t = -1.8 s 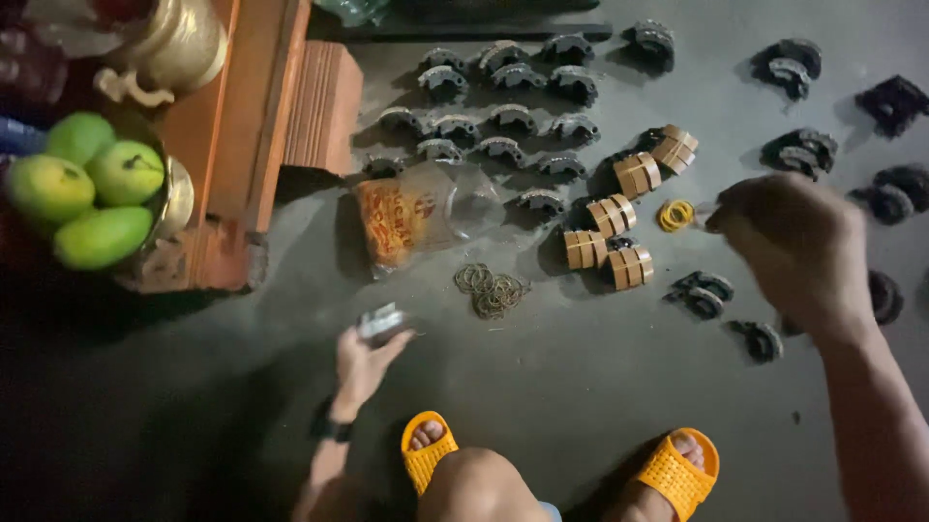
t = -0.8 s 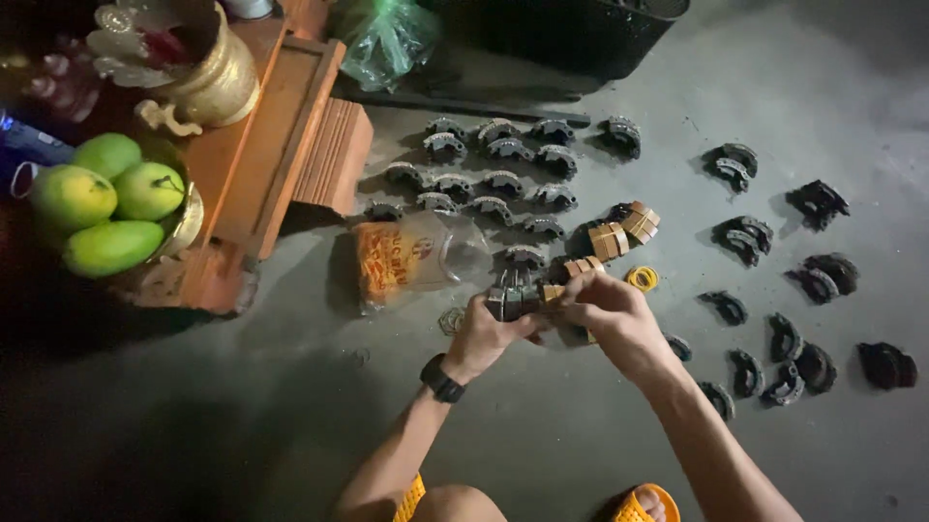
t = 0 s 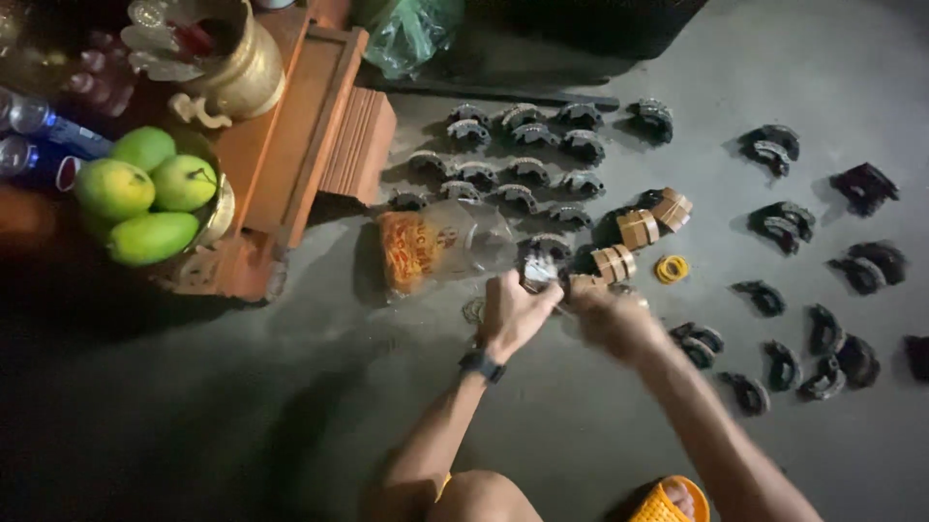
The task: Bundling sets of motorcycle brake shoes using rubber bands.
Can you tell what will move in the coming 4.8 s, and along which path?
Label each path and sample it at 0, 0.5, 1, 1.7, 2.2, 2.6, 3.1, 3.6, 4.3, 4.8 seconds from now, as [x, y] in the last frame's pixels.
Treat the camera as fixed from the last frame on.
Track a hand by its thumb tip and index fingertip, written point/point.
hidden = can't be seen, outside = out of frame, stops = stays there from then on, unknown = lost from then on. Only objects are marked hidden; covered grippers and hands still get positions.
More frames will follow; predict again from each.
grey brake shoe set: [540, 271] [564, 266] [560, 264] [519, 280] [626, 370] [579, 292] [556, 321] [574, 272] stops
tan-lined brake shoe set: [784, 225] [784, 225] [784, 225] [784, 225] [784, 225] [784, 225] [784, 225] [784, 225] [686, 4] outside
thin rubber band: [566, 303] [565, 285] [560, 286] [526, 310] [542, 364] hidden hidden hidden hidden hidden
left hand: [559, 289]/[560, 287] [563, 302]/[564, 287] [550, 284]/[556, 270] [525, 298]/[527, 290] [551, 407]/[570, 393] [525, 290]/[546, 298] [505, 308]/[502, 307] [454, 298]/[456, 302] [453, 294]/[455, 298] [455, 269]/[458, 277]
right hand: [578, 296]/[571, 303] [615, 267]/[565, 264] [612, 287]/[566, 276] [547, 376]/[529, 324] [545, 326]/[543, 324] [542, 310]/[554, 276] [538, 348]/[547, 311] [599, 264]/[599, 250] [613, 96]/[610, 36] [578, 120]/[610, 86]

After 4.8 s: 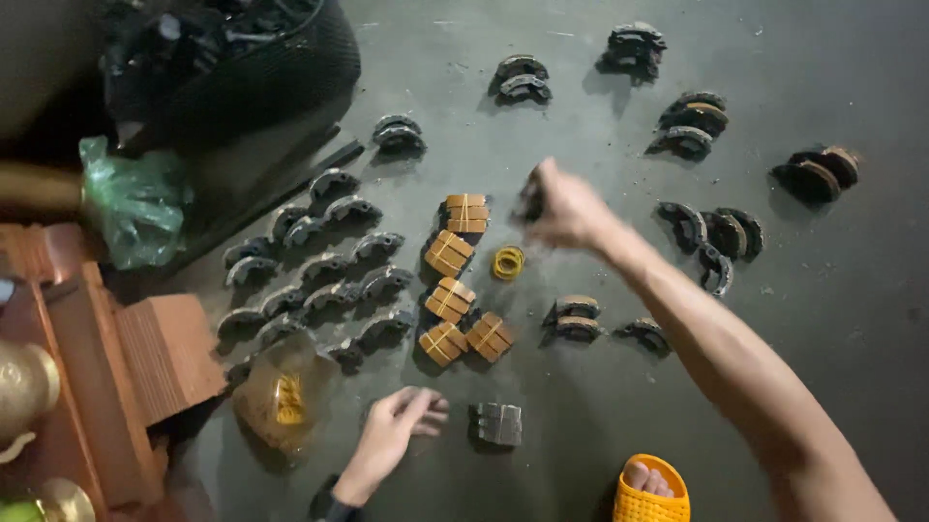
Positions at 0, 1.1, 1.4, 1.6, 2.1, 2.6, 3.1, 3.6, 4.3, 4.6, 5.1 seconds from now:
tan-lined brake shoe set: [536, 200] outside outside outside outside outside outside outside outside outside outside
thin rubber band: hidden hidden hidden hidden hidden hidden hidden [519, 336] [535, 360] [519, 365] [518, 363]
left hand: [427, 397]/[436, 399] [482, 352]/[545, 345] [484, 355]/[540, 343] [496, 353]/[545, 365] [439, 354]/[466, 351] [417, 354]/[438, 332] [426, 370]/[437, 341] [457, 361]/[463, 346] [493, 373]/[501, 351] [489, 378]/[497, 360] [484, 374]/[488, 354]
right hand: [522, 221]/[547, 181] [531, 416]/[522, 377] [535, 405]/[524, 373] [543, 388]/[535, 353] [512, 437]/[455, 402] [500, 354]/[498, 330] [514, 349]/[514, 318] [529, 336]/[528, 329] [553, 345]/[546, 329] [536, 360]/[532, 351] [535, 359]/[527, 344]

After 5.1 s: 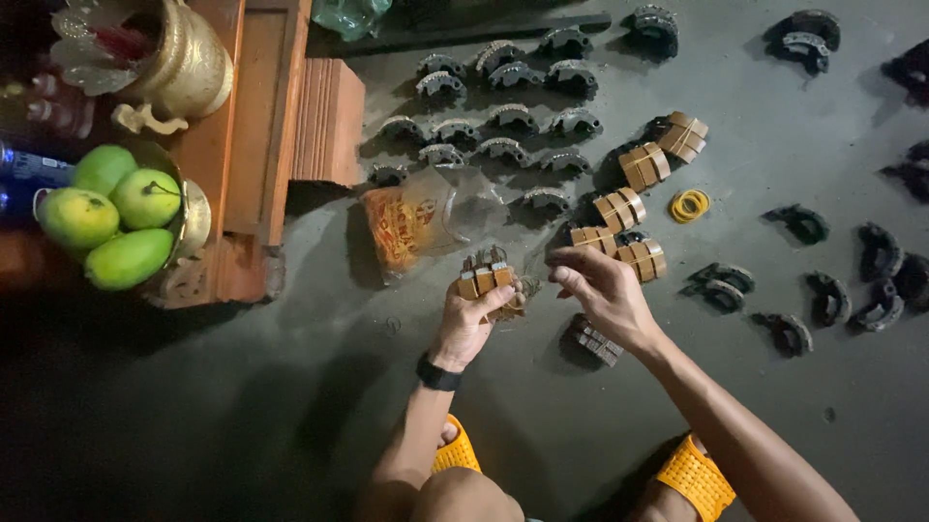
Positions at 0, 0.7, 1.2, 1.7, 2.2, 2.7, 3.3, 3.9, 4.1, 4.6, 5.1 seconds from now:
tan-lined brake shoe set: [486, 281] [492, 290] [497, 290] [551, 332] [473, 274] [497, 257] [486, 261] [518, 324] [487, 320] [466, 270] [425, 262]
thin rubber band: [537, 280] [508, 289] [490, 294] [487, 301] [515, 277] [541, 254] [493, 265] [501, 307] [495, 304] hidden hidden
left hand: [502, 289]/[506, 272] [517, 301]/[517, 289] [515, 304]/[516, 291] [548, 367]/[569, 353] [457, 262]/[479, 252] [511, 266]/[514, 250] [508, 268]/[505, 257] [528, 366]/[538, 350] [482, 347]/[516, 316] [450, 275]/[471, 268] [402, 265]/[425, 237]
right hand: [557, 274]/[547, 263] [534, 296]/[511, 277] [530, 338]/[492, 274] [480, 261]/[481, 260] [518, 265]/[489, 264] [599, 271]/[568, 258] [528, 342]/[505, 294] [505, 284]/[499, 281] [505, 277]/[504, 280] [530, 230]/[519, 225] [532, 266]/[532, 246]

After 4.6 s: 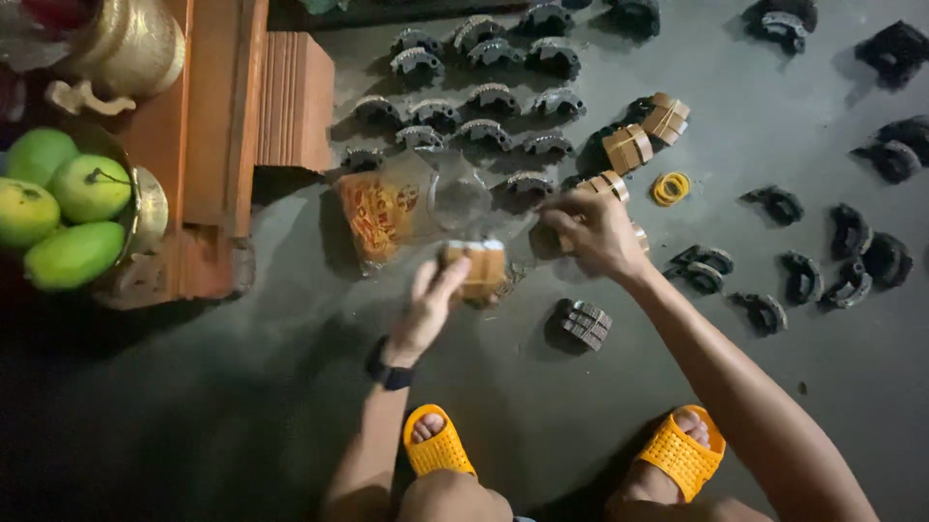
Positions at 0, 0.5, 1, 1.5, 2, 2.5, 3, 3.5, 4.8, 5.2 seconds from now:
tan-lined brake shoe set: [475, 270] [436, 258] [447, 272] [470, 264] [466, 268] [451, 273] [487, 270] [545, 333] [439, 289] [524, 369]
thin rubber band: hidden hidden hidden hidden hidden hidden [517, 275] [510, 304] [447, 289] [499, 357]
left hand: [459, 275]/[479, 267] [411, 262]/[435, 235] [442, 274]/[453, 255] [464, 265]/[479, 252] [454, 272]/[470, 257] [463, 292]/[473, 272] [508, 286]/[508, 267] [539, 366]/[570, 311] [455, 284]/[453, 279] [501, 380]/[525, 344]
right hand: [541, 231]/[530, 225] [538, 267]/[539, 247] [557, 256]/[553, 260] [560, 302]/[556, 288] [536, 235]/[536, 232] [533, 230]/[541, 222] [532, 289]/[526, 268] [509, 257]/[509, 255] [471, 343]/[452, 305] [488, 316]/[483, 311]

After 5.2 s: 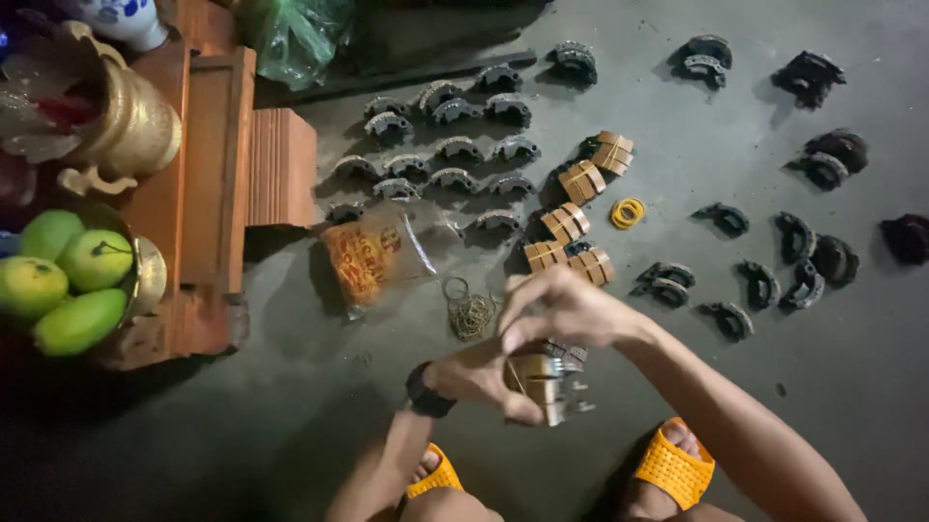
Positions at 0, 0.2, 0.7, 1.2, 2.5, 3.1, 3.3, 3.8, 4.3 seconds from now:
tan-lined brake shoe set: [543, 384] [512, 329] [560, 305] [768, 347] stops
tan-lined brake shoe set: [809, 77] [809, 77] [809, 77] [809, 77] [581, 37] [863, 163] [926, 183] outside outside
left hand: [516, 394]/[541, 361] [522, 355]/[543, 335] [530, 334]/[530, 322] [526, 335]/[514, 316] [333, 376]/[333, 367] [643, 312]/[582, 244] [580, 266]/[591, 242] [564, 245]/[602, 240] [587, 243]/[628, 258]
right hand: [509, 329]/[503, 324] [500, 333]/[489, 326] [549, 329]/[550, 270] [594, 307]/[601, 271] [567, 100]/[587, 70] [586, 255]/[576, 260] [634, 263]/[602, 269] [628, 308]/[642, 272] [669, 279]/[650, 266]

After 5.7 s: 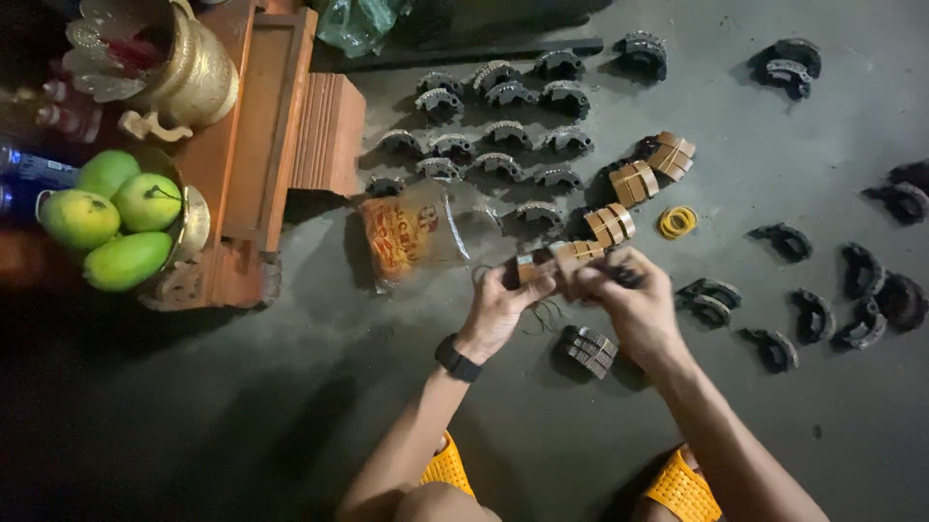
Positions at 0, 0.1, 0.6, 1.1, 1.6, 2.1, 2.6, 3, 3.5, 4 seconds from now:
tan-lined brake shoe set: [559, 270] [559, 270] [535, 267] [509, 242] [459, 252] [468, 268] [465, 264] [495, 267] [508, 288] [454, 274]
thin rubber band: hidden hidden hidden hidden hidden hidden hidden [546, 268] [552, 291] [494, 282]
left hand: [549, 286]/[556, 267] [546, 281]/[558, 264] [526, 279]/[531, 276] [524, 244]/[532, 239] [461, 251]/[473, 227] [474, 265]/[484, 248] [475, 261]/[485, 245] [495, 263]/[500, 250] [526, 296]/[527, 283] [492, 289]/[495, 287]
right hand: [589, 274]/[596, 276] [569, 279]/[575, 280] [568, 284]/[577, 271] [538, 250]/[544, 224] [542, 278]/[529, 260] [543, 261]/[546, 266] [555, 262]/[561, 267] [561, 276]/[559, 256] [582, 299]/[575, 283] [510, 283]/[516, 300]

